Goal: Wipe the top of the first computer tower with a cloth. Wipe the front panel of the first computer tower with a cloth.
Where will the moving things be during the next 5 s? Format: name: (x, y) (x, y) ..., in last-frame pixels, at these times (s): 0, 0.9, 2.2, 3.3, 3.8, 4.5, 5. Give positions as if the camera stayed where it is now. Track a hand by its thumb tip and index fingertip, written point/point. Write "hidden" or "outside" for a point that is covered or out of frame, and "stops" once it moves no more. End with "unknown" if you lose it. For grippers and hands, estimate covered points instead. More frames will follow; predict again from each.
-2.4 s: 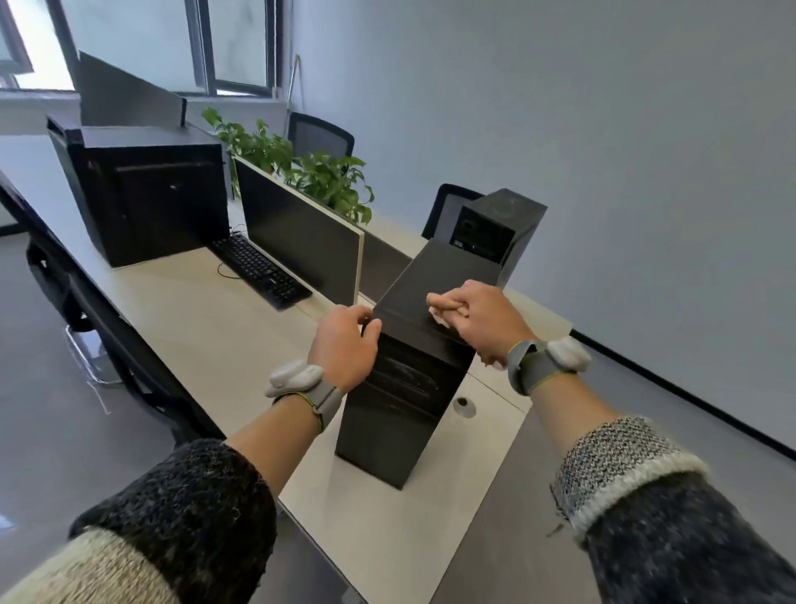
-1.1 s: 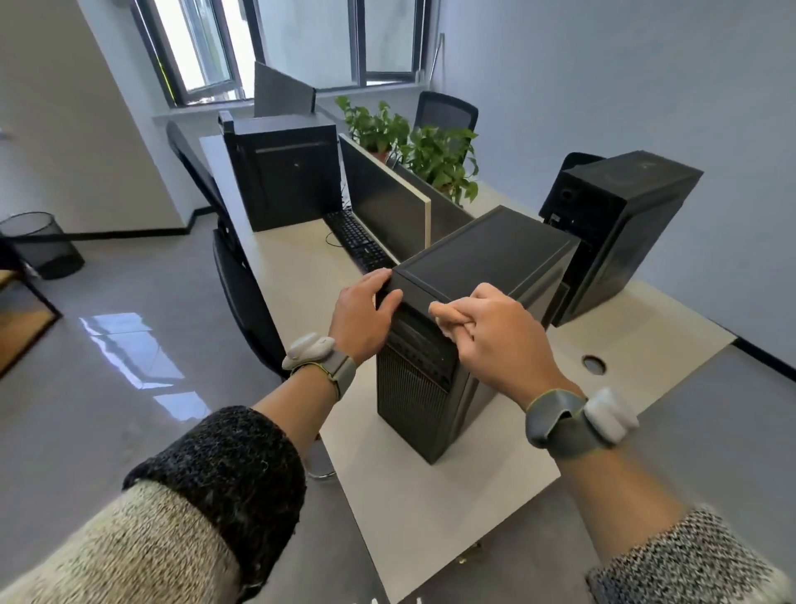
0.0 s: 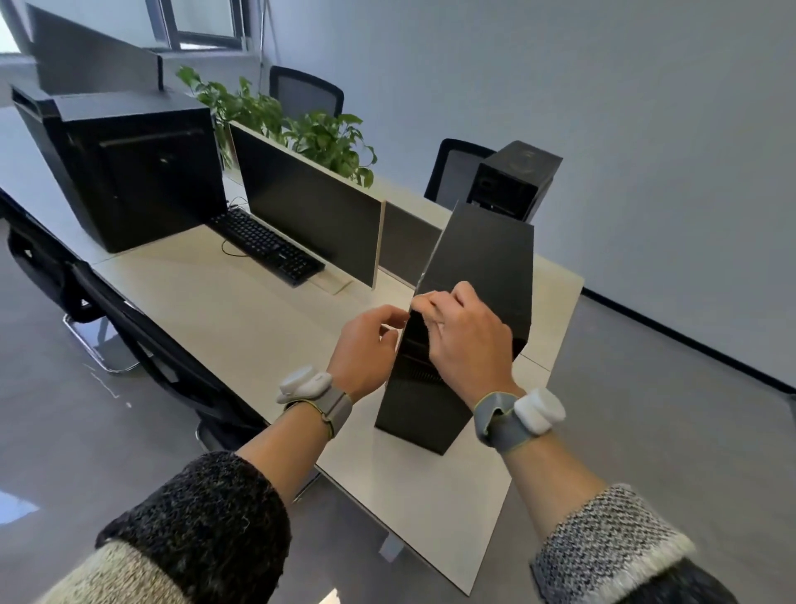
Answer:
peach-orange cleaning cloth: (425, 303) (411, 339) (423, 373) (442, 361) (438, 383) (466, 369) (474, 378)
left hand: (391, 327)/(405, 311) (408, 277)/(400, 303) (426, 291)/(413, 312) (425, 292)/(414, 317) stops
right hand: (429, 308)/(433, 299) (404, 332)/(413, 329) (438, 344)/(438, 355) (462, 336)/(460, 343) (459, 356)/(446, 363) (491, 341)/(480, 346) (496, 353)/(484, 359)

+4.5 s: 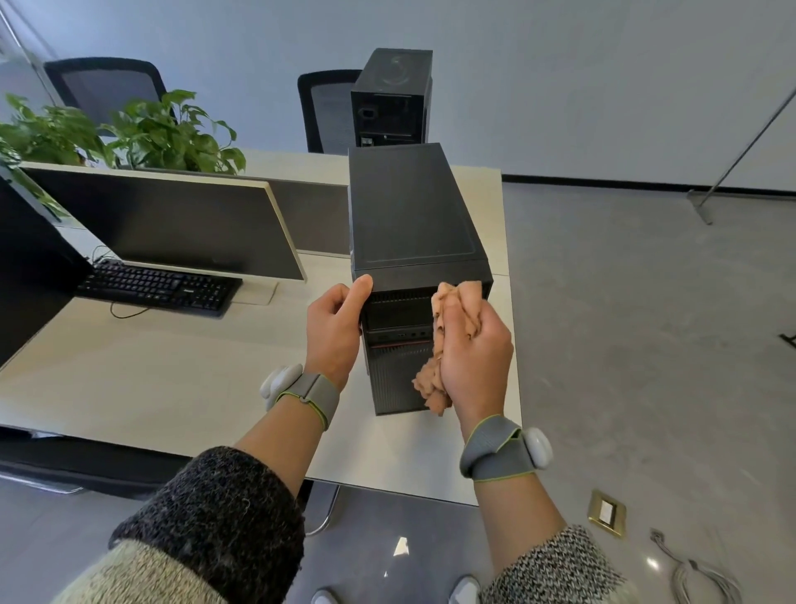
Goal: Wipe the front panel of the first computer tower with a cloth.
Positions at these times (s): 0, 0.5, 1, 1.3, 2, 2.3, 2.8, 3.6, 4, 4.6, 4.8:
peach-orange cleaning cloth: (444, 339) (455, 342) (467, 358) (471, 342) (462, 367) (454, 373) (447, 385) (433, 373) (427, 374) (413, 383) (413, 401)
right hand: (456, 298)/(447, 308) (465, 306)/(455, 317) (478, 321)/(470, 320) (484, 311)/(476, 320) (476, 336)/(464, 349) (465, 344)/(460, 341) (459, 354)/(445, 367) (443, 345)/(433, 348) (436, 343)/(427, 348) (423, 356)/(410, 367) (421, 369)/(413, 390)

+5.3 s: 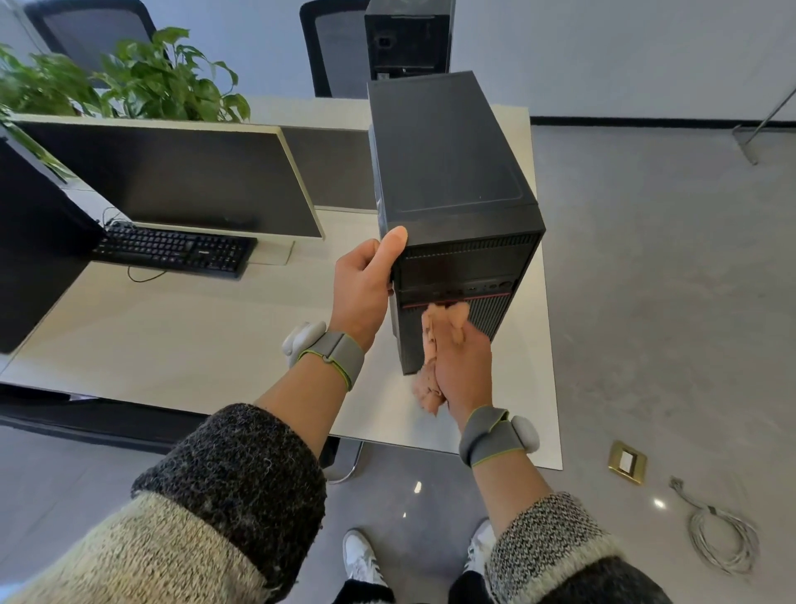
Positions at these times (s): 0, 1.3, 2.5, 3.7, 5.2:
peach-orange cleaning cloth: (432, 349) (410, 359) (423, 354) (465, 351) (482, 370)
left hand: (400, 228)/(399, 267) (402, 226)/(395, 271) (383, 353)/(390, 348) (429, 367)/(435, 364) (419, 376)/(427, 371)
right hand: (441, 313)/(432, 336) (419, 328)/(412, 352) (426, 324)/(422, 348) (465, 323)/(461, 345) (480, 348)/(473, 363)

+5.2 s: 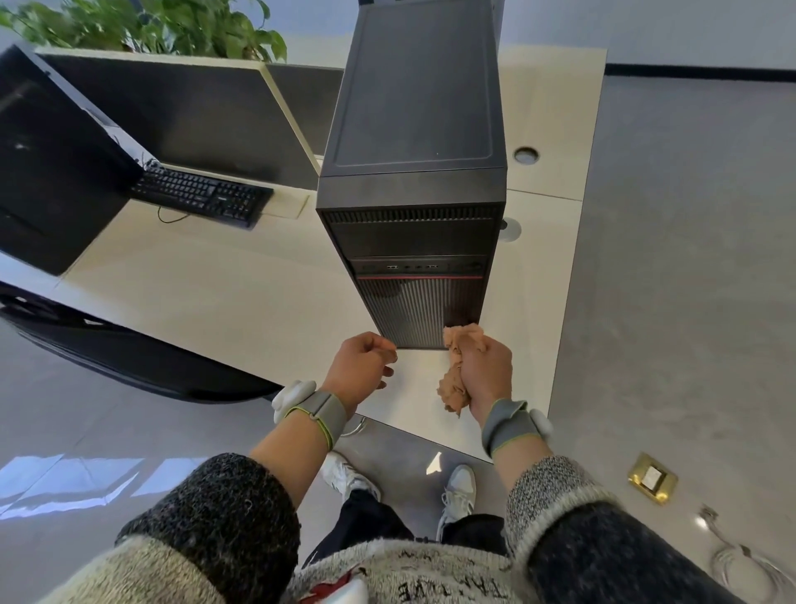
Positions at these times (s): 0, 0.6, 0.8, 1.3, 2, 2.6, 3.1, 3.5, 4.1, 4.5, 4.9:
peach-orange cleaning cloth: (456, 361) (445, 360) (449, 368) (430, 364) (400, 363) (381, 357) (380, 373) (386, 372) (382, 359) (391, 361) (399, 366)
left hand: (384, 357)/(394, 353) (371, 366)/(380, 363) (367, 370)/(375, 366) (361, 362)/(368, 359) (348, 358)/(354, 356) (340, 367)/(345, 366) (331, 375)/(336, 374) (325, 373)/(332, 371) (332, 368)/(338, 367) stops
right hand: (458, 337)/(449, 352) (445, 333)/(445, 350) (450, 344)/(444, 354) (422, 334)/(421, 348) (399, 334)/(391, 338) (380, 332)/(375, 339) (381, 354)/(370, 350) (388, 352)/(377, 353) (382, 325)/(373, 333) (390, 339)/(379, 343) (395, 343)/(387, 346)

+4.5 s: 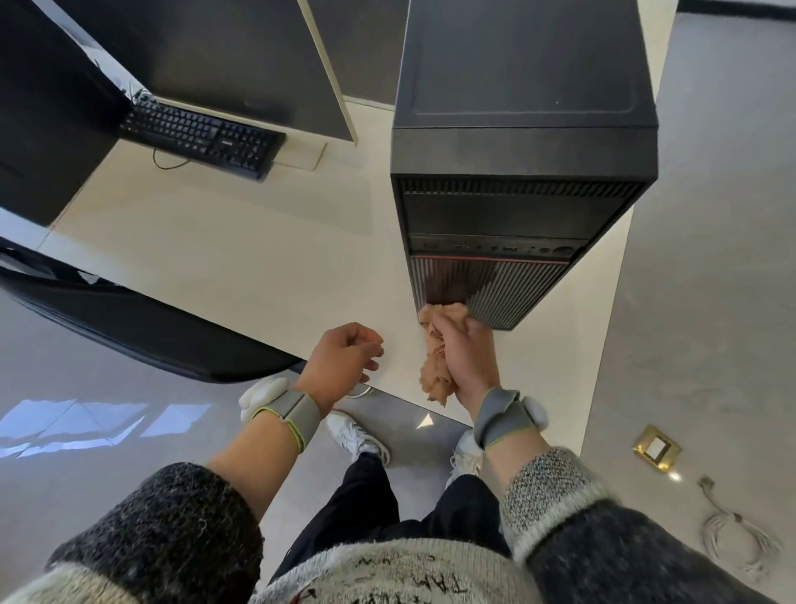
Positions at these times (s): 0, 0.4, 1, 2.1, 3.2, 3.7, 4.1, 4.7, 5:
peach-orange cleaning cloth: (435, 346) (442, 351) (467, 349) (487, 355) (488, 357) (501, 346) (530, 315) (483, 359) (501, 331)
left hand: (372, 347)/(379, 345) (373, 350)/(380, 348) (376, 355)/(383, 353) (389, 352)/(398, 352) (385, 350)/(394, 351) (411, 334)/(420, 335) (431, 329)/(442, 329) (395, 378)/(401, 377) (395, 354)/(406, 352)
right hand: (435, 321)/(422, 326) (439, 325)/(429, 328) (468, 321)/(459, 333) (482, 324)/(479, 340) (512, 338)/(493, 345) (499, 315)/(494, 330) (546, 276)/(530, 298) (490, 332)/(484, 347) (508, 285)/(500, 303)

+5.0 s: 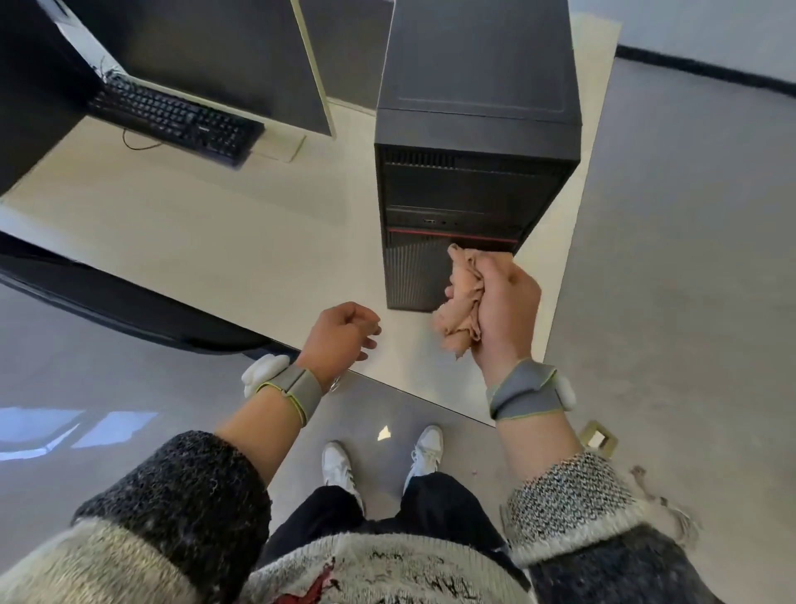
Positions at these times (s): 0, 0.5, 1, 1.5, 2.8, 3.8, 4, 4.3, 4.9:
peach-orange cleaning cloth: (461, 299) (437, 320) (435, 315) (422, 306) (388, 298) (417, 279) (421, 314) (425, 335) (473, 283)
left hand: (366, 326)/(376, 325) (346, 333)/(355, 334) (359, 325)/(367, 324) (362, 309)/(369, 305) (330, 322)/(337, 319) (351, 323)/(360, 321) (346, 323)/(355, 321) (342, 330)/(351, 331) (394, 324)/(405, 324)
right hand: (469, 259)/(461, 276) (447, 301)/(438, 319) (439, 288)/(441, 303) (431, 280)/(424, 297) (401, 280)/(393, 288) (430, 257)/(425, 284) (434, 302)/(431, 318) (444, 317)/(427, 335) (489, 264)/(490, 293)

